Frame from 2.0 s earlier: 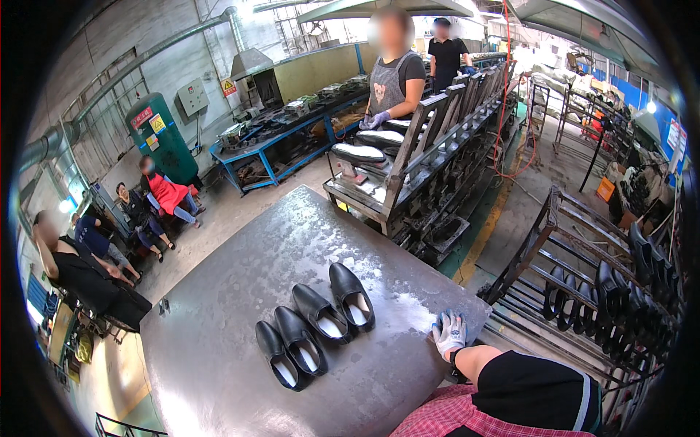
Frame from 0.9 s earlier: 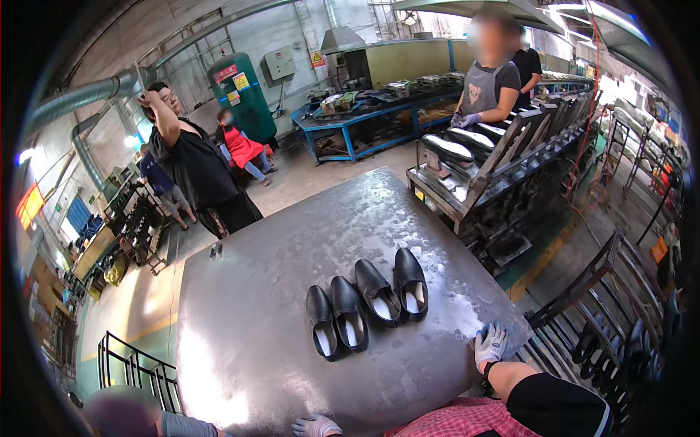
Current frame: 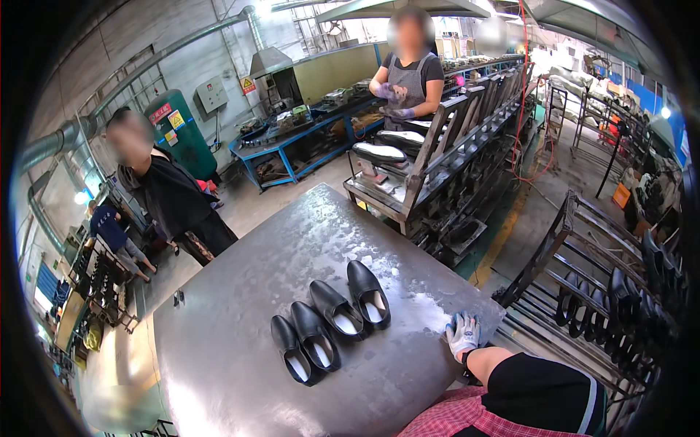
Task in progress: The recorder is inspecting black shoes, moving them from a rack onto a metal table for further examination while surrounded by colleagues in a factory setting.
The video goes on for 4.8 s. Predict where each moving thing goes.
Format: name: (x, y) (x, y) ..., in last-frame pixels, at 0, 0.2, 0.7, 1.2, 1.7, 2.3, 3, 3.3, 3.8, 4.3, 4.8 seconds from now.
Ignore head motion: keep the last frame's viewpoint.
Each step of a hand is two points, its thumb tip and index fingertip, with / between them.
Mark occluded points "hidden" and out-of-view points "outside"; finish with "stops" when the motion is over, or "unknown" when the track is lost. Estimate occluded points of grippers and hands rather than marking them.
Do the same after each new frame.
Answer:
right hand: (448, 328)/(458, 315) (448, 328)/(457, 315) (455, 322)/(464, 310) (455, 313)/(464, 300) (456, 312)/(465, 301) (457, 311)/(464, 299) (460, 310)/(466, 298) (461, 309)/(467, 297) (460, 309)/(466, 296) (454, 323)/(463, 311) (449, 327)/(459, 314)

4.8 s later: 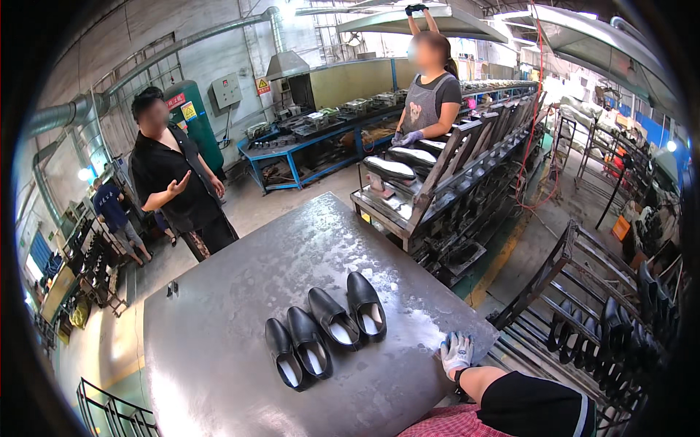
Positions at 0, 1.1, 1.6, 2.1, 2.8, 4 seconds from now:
right hand: (442, 345)/(453, 334) (443, 345)/(454, 334) (448, 339)/(455, 329) (450, 330)/(459, 319) stops

